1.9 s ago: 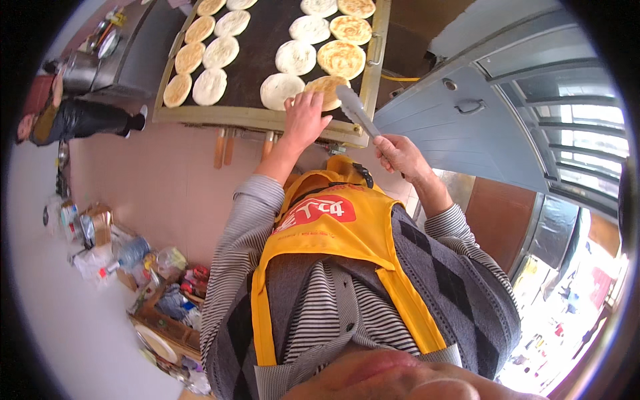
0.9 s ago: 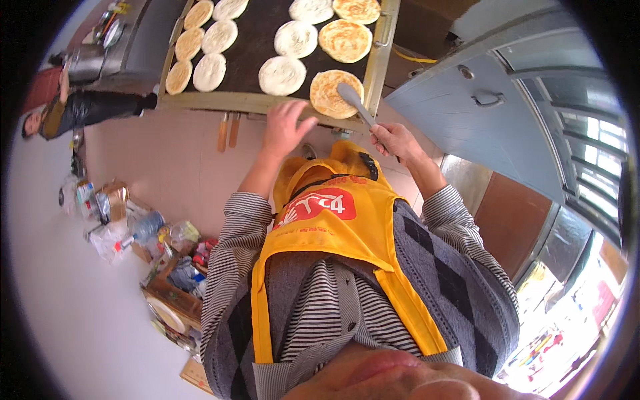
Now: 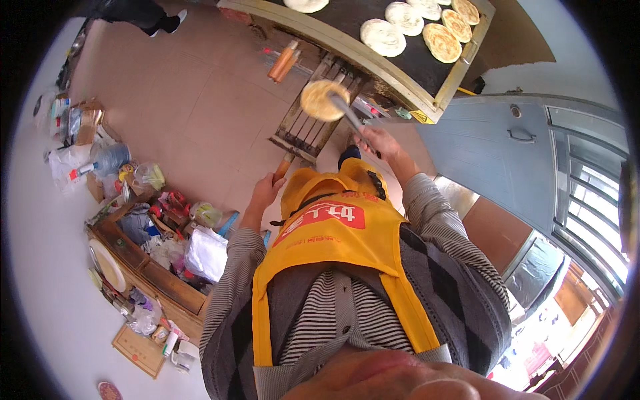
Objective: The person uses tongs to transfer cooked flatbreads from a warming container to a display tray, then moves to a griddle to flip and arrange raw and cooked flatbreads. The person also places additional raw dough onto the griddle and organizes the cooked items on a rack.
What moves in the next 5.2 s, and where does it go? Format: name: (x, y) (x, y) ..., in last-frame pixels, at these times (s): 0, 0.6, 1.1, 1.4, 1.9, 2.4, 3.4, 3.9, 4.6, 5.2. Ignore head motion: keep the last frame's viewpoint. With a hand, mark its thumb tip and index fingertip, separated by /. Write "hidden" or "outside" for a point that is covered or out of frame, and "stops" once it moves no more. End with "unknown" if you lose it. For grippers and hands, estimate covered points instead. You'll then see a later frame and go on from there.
metal tongs: (350, 118) (432, 88) (449, 65) (423, 99) (354, 105) (445, 61) (344, 119) (457, 38) (435, 72) (385, 153)
golden browned flatbread: (441, 43) (441, 43) (455, 41) (386, 73) (339, 75) (349, 66) stops
golden browned flatbread: (466, 10) (466, 10) (466, 10) (466, 10) (466, 10) (466, 10) (466, 10) (466, 10) (426, 35) (314, 127)
left hand: (285, 176)/(276, 177) (280, 176)/(276, 184) (276, 179)/(273, 191) (279, 179)/(274, 188) (278, 180)/(272, 188) (279, 188)/(273, 189) (279, 190)/(272, 189) (276, 196)/(269, 193) (281, 193)/(274, 193) (287, 178)/(282, 179)
right hand: (361, 128)/(357, 137) (435, 90)/(424, 95) (442, 82)/(442, 84) (431, 132)/(440, 115) (354, 121)/(351, 132) (446, 62)/(436, 67) (355, 133)/(354, 144) (458, 45)/(449, 48) (437, 91)/(428, 96) (387, 154)/(391, 165)

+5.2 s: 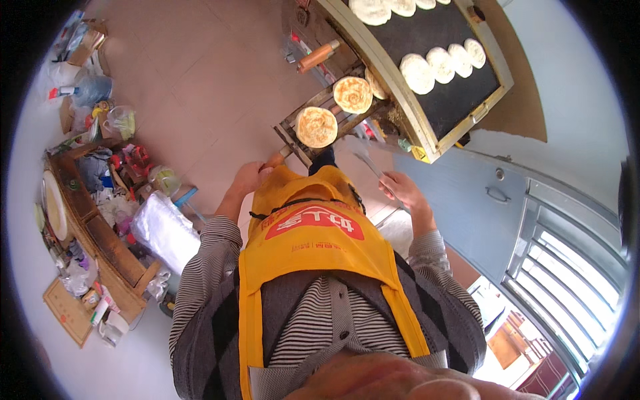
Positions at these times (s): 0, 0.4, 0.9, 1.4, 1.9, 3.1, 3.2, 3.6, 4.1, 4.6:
metal tongs: (378, 175) (387, 89) (359, 11) outside (322, 73) outside (338, 9) (330, 92) (323, 97) (309, 78)
golden browned flatbread: outside outside outside outside (310, 42) hidden hidden hidden hidden hidden
golden browned flatbread: outside outside outside outside outside outside outside (319, 58) (306, 67) (340, 40)
wooden-handled metal oven rack: (328, 115) (350, 98) (369, 76) (350, 72) stops
wooden-handled metal oven rack: (317, 56) (317, 56) (317, 56) (334, 52) (284, 84) (291, 85) (287, 86) (290, 83) (282, 88) (284, 87)
left hand: (273, 168)/(265, 168) (324, 128)/(314, 130) (356, 109)/(346, 106) (318, 74)/(306, 73) (238, 135)/(232, 134) (231, 146)/(224, 143) stops
right hand: (380, 176)/(380, 187) (398, 106)/(387, 117) (365, 11)/(358, 21) (354, 16)/(355, 20) (332, 101)/(334, 101) outside (340, 17)/(327, 24) (334, 100)/(327, 110) (330, 104)/(323, 113) (317, 96)/(317, 107)

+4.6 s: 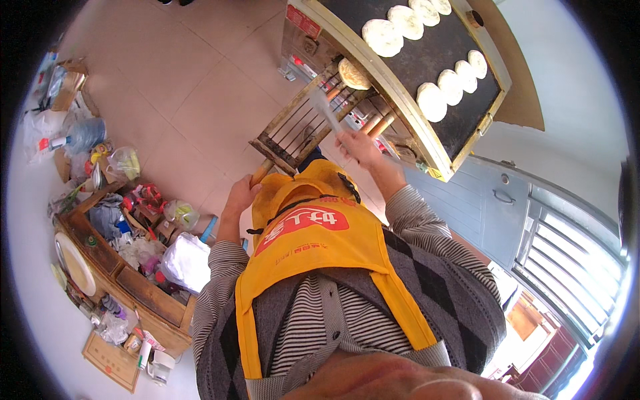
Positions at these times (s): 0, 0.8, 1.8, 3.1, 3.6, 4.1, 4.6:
metal tongs: (328, 115) outside (327, 142) (419, 5) (327, 140) (360, 159) (376, 111)
golden browned flatbread: hidden outside (335, 88) (335, 88) (335, 88) (335, 88) hidden
golden browned flatbread: outside outside hidden outside (305, 121) (318, 108) hidden
wooden-handled metal oven rack: (303, 125) (307, 125) (303, 124) (299, 133) (301, 130) (326, 99) (341, 86)
left hand: (260, 185)/(253, 182) (260, 190)/(251, 187) (259, 185)/(252, 178) (257, 195)/(247, 194) (260, 173)/(255, 180) (286, 145)/(278, 151) (327, 105)/(323, 107)
right hand: (339, 134)/(339, 143) outside (338, 149)/(336, 160) (415, 8)/(406, 10) (342, 161)/(341, 167) (372, 185)/(373, 192) (383, 141)/(381, 148)

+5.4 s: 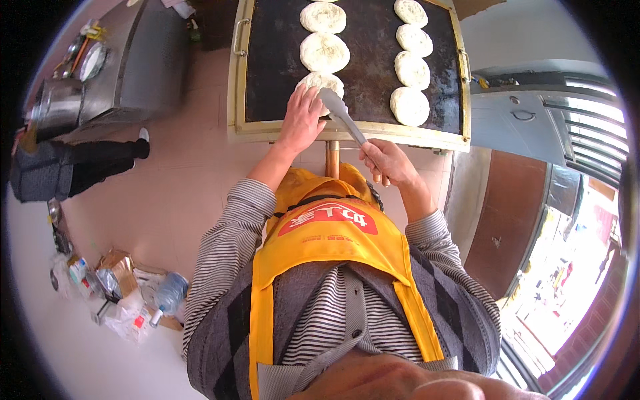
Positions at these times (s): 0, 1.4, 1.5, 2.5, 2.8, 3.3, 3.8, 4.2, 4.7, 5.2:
metal tongs: (347, 120) (357, 74) (355, 73) (333, 69) (311, 64) (341, 30) (316, 16) (348, 5) outside (365, 41)
pale dough round: (321, 90) (283, 102) (283, 103) (273, 98) stops
pale dough round: (324, 53) (324, 53) (324, 53) (278, 52) stops
pale dough round: (323, 18) (323, 18) (323, 18) (323, 18) (323, 18) (318, 16) (292, 18) (277, 21) stops
left hand: (321, 112)/(319, 94) (298, 103)/(306, 78) (300, 100)/(307, 74) (270, 69)/(286, 57) (291, 66)/(290, 47) (310, 45)/(307, 24) (307, 31)/(305, 13) (288, 26)/(289, 13) (289, 31)/(289, 16) (259, 100)/(263, 91)
right hand: (365, 144)/(364, 158) (364, 99)/(366, 109) (362, 98)/(363, 109) (344, 98)/(343, 112) (323, 86)/(326, 97) (350, 51)/(348, 64) (325, 35)/(322, 51) (345, 19)/(355, 32) (328, 14)/(334, 27) (377, 56)/(360, 46)

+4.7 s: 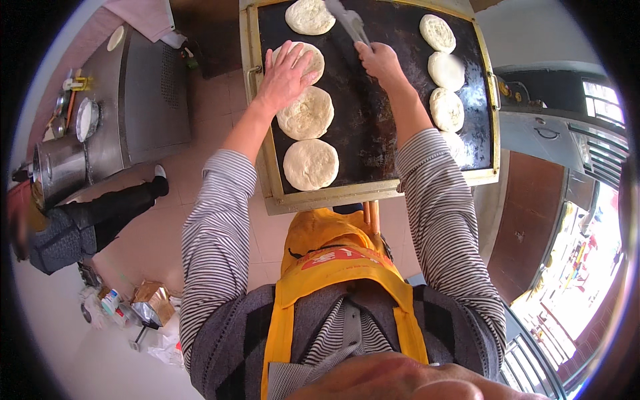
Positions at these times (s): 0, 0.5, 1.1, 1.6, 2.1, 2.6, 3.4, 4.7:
metal tongs: (350, 25) (415, 109) (416, 203) (466, 236) (476, 185) (461, 167) (516, 171) (514, 176)
pale dough round: (453, 149) (453, 149) (453, 149) (453, 149) (453, 149) (443, 150) (477, 147) (472, 148)
left hand: (312, 74)/(309, 53) (300, 176)/(302, 164) (352, 214)/(357, 203) (425, 254)/(428, 243) (441, 190)/(439, 174) (440, 169)/(441, 150) (456, 150)/(467, 138) (470, 108)/(447, 87)
right hand: (352, 45)/(359, 57) (432, 138)/(406, 108) (410, 238)/(418, 215) (455, 261)/(460, 246) (477, 215)/(479, 200) (476, 196)/(470, 181) (515, 195)/(511, 183) (513, 201)/(510, 189)

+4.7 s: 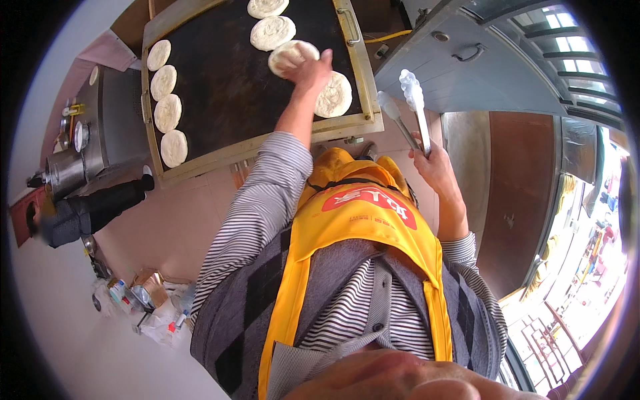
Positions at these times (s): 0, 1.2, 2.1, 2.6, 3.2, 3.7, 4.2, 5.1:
metal tongs: (416, 118) (435, 131) (435, 146) (431, 140) (395, 130) (304, 174) hidden hidden
pale dough round: (293, 59) (324, 51) stops
pale dough round: (272, 33) (299, 24) (313, 19) stops
pale dough round: (268, 6) (268, 6) (278, 2) outside outside stops
left hand: (328, 54)/(297, 44) (330, 26)/(298, 18) (306, 1)/outside (307, 2)/outside (299, 170)/(300, 162) (298, 258)/(293, 256) (304, 278)/(299, 272) (258, 275)/(257, 274)
right hand: (419, 152)/(416, 137) (434, 164)/(430, 149) (435, 177)/(432, 164) (434, 173)/(430, 159) (404, 145)/(394, 127) (337, 167)/(333, 163) (296, 174)/(298, 167) (212, 226)/(213, 220)

